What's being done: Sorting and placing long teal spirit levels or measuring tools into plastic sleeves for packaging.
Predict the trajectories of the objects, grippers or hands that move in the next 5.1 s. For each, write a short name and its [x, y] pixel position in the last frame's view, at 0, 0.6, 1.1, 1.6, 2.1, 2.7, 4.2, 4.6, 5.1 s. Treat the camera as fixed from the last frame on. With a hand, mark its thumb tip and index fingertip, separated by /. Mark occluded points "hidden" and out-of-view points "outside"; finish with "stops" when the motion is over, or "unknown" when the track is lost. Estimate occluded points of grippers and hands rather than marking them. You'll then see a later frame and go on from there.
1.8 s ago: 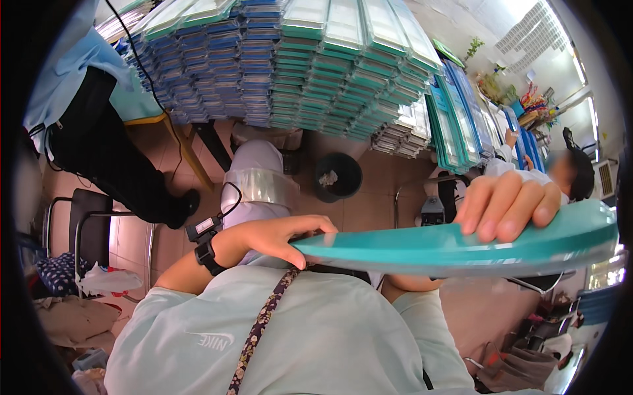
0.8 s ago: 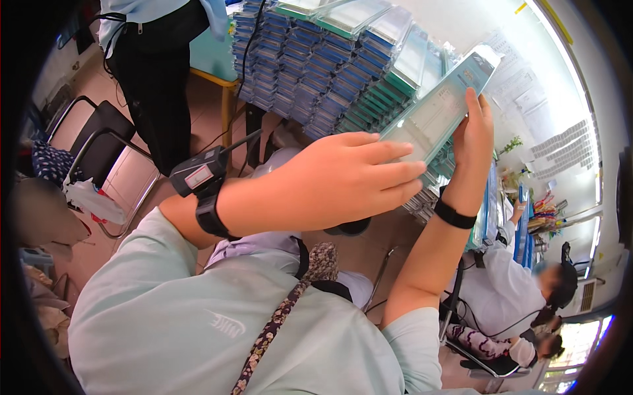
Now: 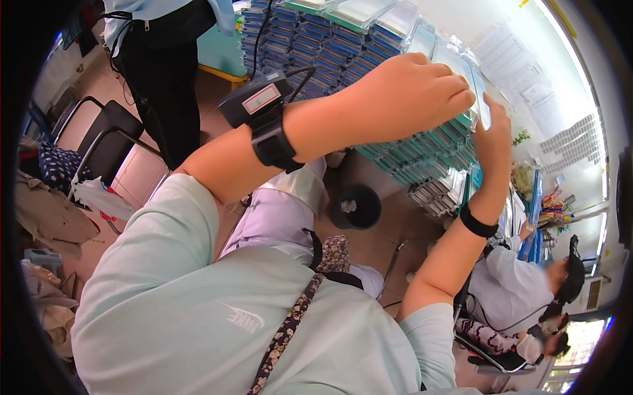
long teal packaged ruler case: [465, 69] [468, 87] [532, 87] [524, 190] [463, 269] [469, 246] [483, 107] [460, 78] [470, 82]
long teal packaged ruler case: hidden [495, 101] [495, 101] [495, 101] [495, 101] [495, 101] hidden hidden [499, 125]
left hand: [439, 107]/[462, 98] [443, 114]/[452, 93] [491, 102]/[496, 94] [387, 257]/[411, 200] [314, 280]/[346, 259] [329, 264]/[372, 244] [487, 185]/[502, 163] [468, 151]/[478, 132] [463, 133]/[474, 118]
right hand: [471, 107]/[487, 95] [471, 135]/[474, 112] [457, 219]/[481, 241] [424, 271]/[473, 203] [506, 323]/[513, 254] [539, 317]/[530, 237] [503, 105]/[499, 93] [479, 104]/[476, 108] [510, 159]/[498, 158]

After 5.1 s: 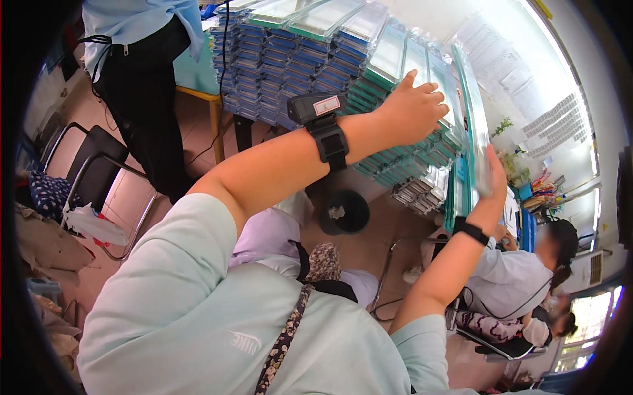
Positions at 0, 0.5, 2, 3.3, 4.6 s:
long teal packaged ruler case: [474, 114] [467, 135] [494, 157] [489, 118] [456, 93]
left hand: [435, 127]/[445, 110] [430, 121]/[433, 103] [483, 212]/[472, 137] [379, 140]/[381, 110] [321, 151]/[322, 146]
right hand: [488, 146]/[477, 147] [435, 243]/[425, 217] [371, 258]/[360, 256] [505, 141]/[505, 134] [466, 104]/[466, 105]

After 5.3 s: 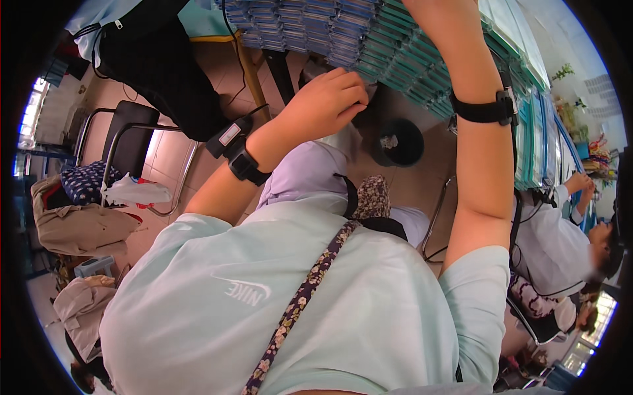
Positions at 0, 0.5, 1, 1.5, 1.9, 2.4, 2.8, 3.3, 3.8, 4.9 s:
long teal packaged ruler case: hidden hidden hidden [450, 261] [445, 211] [405, 178] [389, 184] [397, 177] [387, 182] [380, 193]
clear plastic sleeve: hidden hidden hidden [454, 252] [445, 205] [405, 175] [389, 181] [397, 174] [387, 177] [380, 188]
left hand: [360, 108]/[362, 102] [352, 104]/[352, 99] [345, 100]/[347, 95] [291, 134]/[286, 63] [357, 208]/[346, 168] [318, 195]/[328, 167] [351, 213]/[367, 175] [369, 208]/[363, 176] [340, 209]/[373, 180] [353, 205]/[361, 187]

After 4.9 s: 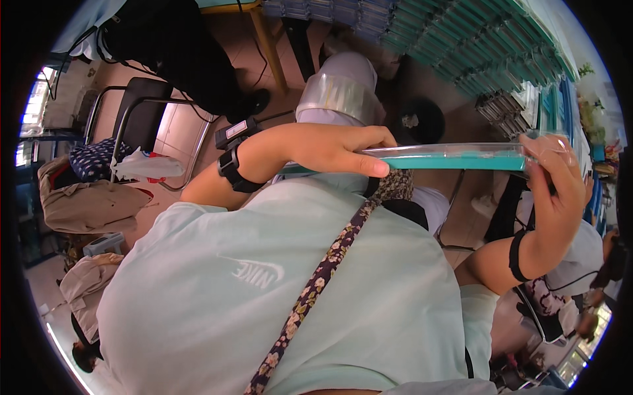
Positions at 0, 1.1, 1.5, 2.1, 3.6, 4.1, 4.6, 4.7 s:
long teal packaged ruler case: [415, 160] [423, 187] [435, 193] [431, 193] [561, 200] [556, 142] [531, 110] [528, 104]
clear plastic sleeve: [415, 155] [417, 180] [350, 161] [271, 114] [413, 97] [421, 136] [414, 139] [412, 139]
left hand: [387, 172]/[390, 156] [386, 199]/[395, 172] [354, 191]/[369, 162] [377, 200]/[393, 154] [319, 104]/[294, 94] [327, 122]/[300, 116] [330, 128]/[300, 120] [329, 128]/[299, 120]
right hand: [535, 161]/[529, 137] [533, 219]/[533, 195] [569, 249]/[578, 229] [505, 283]/[529, 230] [525, 295]/[536, 289] [566, 155]/[556, 161] [538, 90]/[540, 100] [532, 82]/[532, 91]

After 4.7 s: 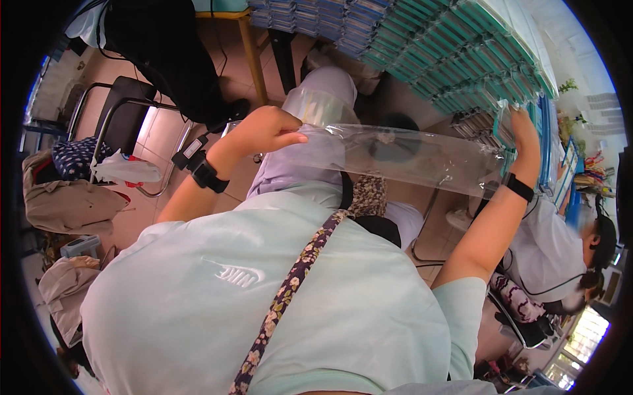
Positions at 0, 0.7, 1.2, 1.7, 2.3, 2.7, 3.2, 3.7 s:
clear plastic sleeve: [386, 155] [392, 142] [395, 157] [399, 151] [388, 116] [369, 75] [365, 74] [370, 100]
long teal packaged ruler case: hidden hidden hidden hidden [531, 141] [531, 141] [543, 149] [592, 270]
left hand: [305, 142]/[277, 133] [302, 129]/[282, 132] [306, 117]/[290, 133] [321, 134]/[327, 106] [359, 113]/[364, 114] [345, 78]/[346, 85] [339, 81]/[340, 86] [358, 91]/[356, 95]
right hand: [510, 100]/[510, 107] [504, 118]/[520, 104] [478, 176]/[502, 133] [444, 148]/[442, 146] [506, 153]/[519, 141] [523, 176]/[540, 180] [527, 181]/[540, 175] unknown

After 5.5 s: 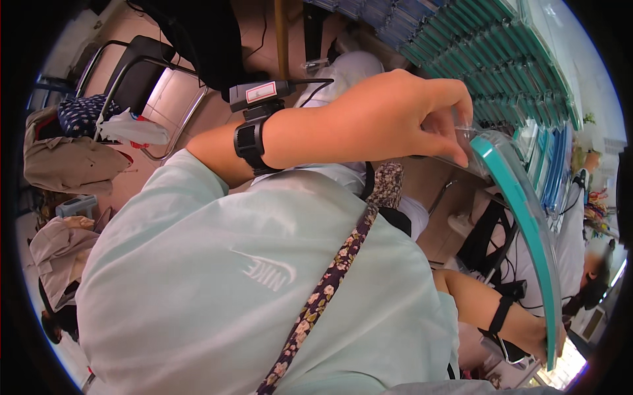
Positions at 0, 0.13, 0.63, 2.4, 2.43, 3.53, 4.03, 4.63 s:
clear plastic sleeve: [440, 148] [437, 129] [396, 116] [341, 88] [343, 86] [482, 185] [489, 181] [479, 179]
long teal packaged ruler case: [529, 227] [527, 225] [522, 236] [508, 251] [510, 252] [553, 303] [503, 209] [498, 198]
left hand: [450, 150]/[455, 122] [444, 148]/[463, 124] [433, 103]/[442, 80] [417, 155]/[446, 143] [416, 155]/[445, 142] [437, 191]/[497, 173] [410, 195]/[464, 125] [400, 173]/[408, 110]
right hand: [554, 357]/[555, 354] [556, 358]/[553, 354] [552, 369]/[553, 358] [555, 372]/[563, 354] [557, 369]/[564, 352] [576, 342]/[591, 311] [593, 311]/[591, 307] [581, 330]/[594, 304]

